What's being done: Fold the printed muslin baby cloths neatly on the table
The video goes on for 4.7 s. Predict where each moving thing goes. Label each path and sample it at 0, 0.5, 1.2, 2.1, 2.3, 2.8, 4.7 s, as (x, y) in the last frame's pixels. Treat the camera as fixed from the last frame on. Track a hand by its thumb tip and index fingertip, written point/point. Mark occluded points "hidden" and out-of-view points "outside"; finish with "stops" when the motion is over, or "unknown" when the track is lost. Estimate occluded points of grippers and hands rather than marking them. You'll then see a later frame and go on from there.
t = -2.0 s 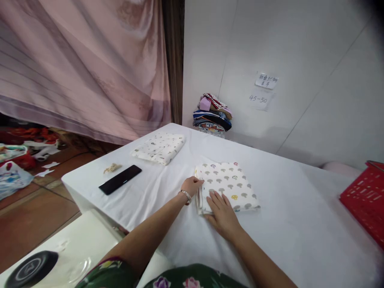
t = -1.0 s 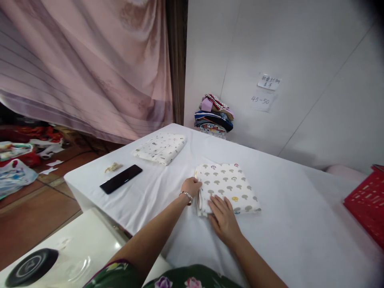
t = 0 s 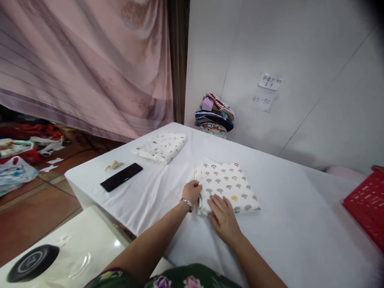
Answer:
left hand: (199, 187)/(201, 188) (203, 178)/(201, 183) (202, 180)/(199, 182) (204, 205)/(196, 209) (203, 211)/(197, 215) (200, 204)/(195, 208) unknown

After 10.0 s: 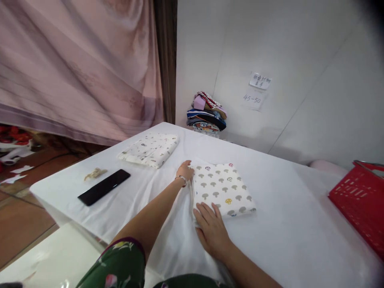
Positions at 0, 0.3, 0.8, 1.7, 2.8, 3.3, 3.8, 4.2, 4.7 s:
white muslin cloth with grey mushroom print: (221, 189) (222, 188) (214, 202) (214, 199) (213, 198) (214, 199) (212, 201) (216, 204) (229, 199)
left hand: (193, 169)/(192, 163) (201, 168)/(201, 168) (187, 194)/(188, 186) (212, 206)/(215, 191) (234, 244)/(240, 218) (235, 249)/(243, 223) (232, 260)/(238, 230) (194, 189)/(191, 182) (208, 201)/(203, 191)
right hand: (200, 228)/(193, 212) (199, 223)/(193, 210) (237, 255)/(223, 244) (252, 203)/(253, 191) (249, 194)/(244, 189) (250, 188)/(245, 178) (228, 198)/(229, 187) (235, 210)/(247, 197) (250, 199)/(249, 188)

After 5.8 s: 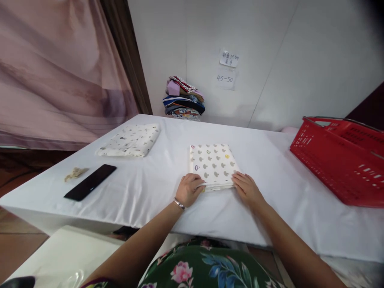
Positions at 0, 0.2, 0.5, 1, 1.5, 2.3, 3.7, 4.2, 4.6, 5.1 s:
right hand: (237, 185)/(230, 179) (232, 184)/(227, 179) (228, 182)/(223, 180) (231, 183)/(226, 181) (230, 184)/(224, 181) (229, 182)/(223, 181) (228, 181)/(223, 180) (230, 185)/(223, 180) stops

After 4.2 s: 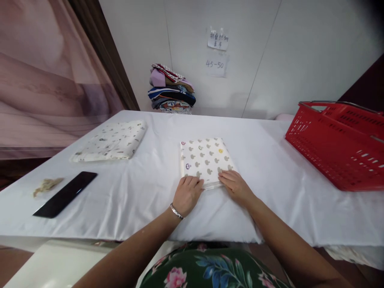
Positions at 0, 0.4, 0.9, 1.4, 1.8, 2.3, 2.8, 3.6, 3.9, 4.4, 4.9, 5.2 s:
left hand: (203, 188)/(204, 182) (201, 187)/(204, 183) (201, 183)/(202, 184) (200, 180)/(200, 182) (202, 182)/(207, 181) (205, 185)/(208, 181) (209, 183)/(208, 182) (207, 185)/(209, 183) (205, 185)/(208, 185) (199, 190)/(200, 189) (193, 173)/(196, 164) (192, 174)/(196, 165)
right hand: (225, 182)/(217, 178) (226, 181)/(218, 177) (225, 181)/(217, 176) (221, 179)/(215, 172) (226, 178)/(218, 173) (222, 181)/(215, 178) (221, 181)/(215, 179) (221, 184)/(215, 182) (222, 183)/(215, 182) (211, 179)/(205, 172) (202, 180)/(198, 170) (220, 163)/(222, 153)

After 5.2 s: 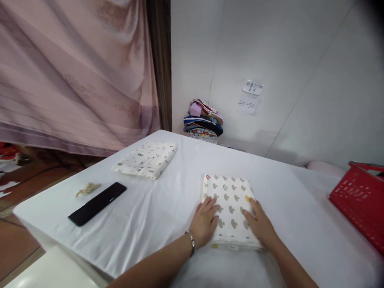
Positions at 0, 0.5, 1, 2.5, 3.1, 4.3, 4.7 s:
white muslin cloth with grey mushroom print: (231, 208) (242, 209) (244, 206) (234, 209) (235, 211) (218, 193) (220, 197)
left hand: (215, 217)/(221, 206) (251, 268)/(256, 246) (206, 198)/(205, 186) (193, 209)/(199, 204) (220, 200)/(217, 187) (202, 175)/(199, 170) (216, 217)/(219, 205)
right hand: (247, 210)/(249, 198) (256, 197)/(253, 187) (232, 230)/(231, 212) (252, 255)/(234, 235) (240, 200)/(244, 189) (245, 194)/(247, 187) (248, 209)/(247, 199)

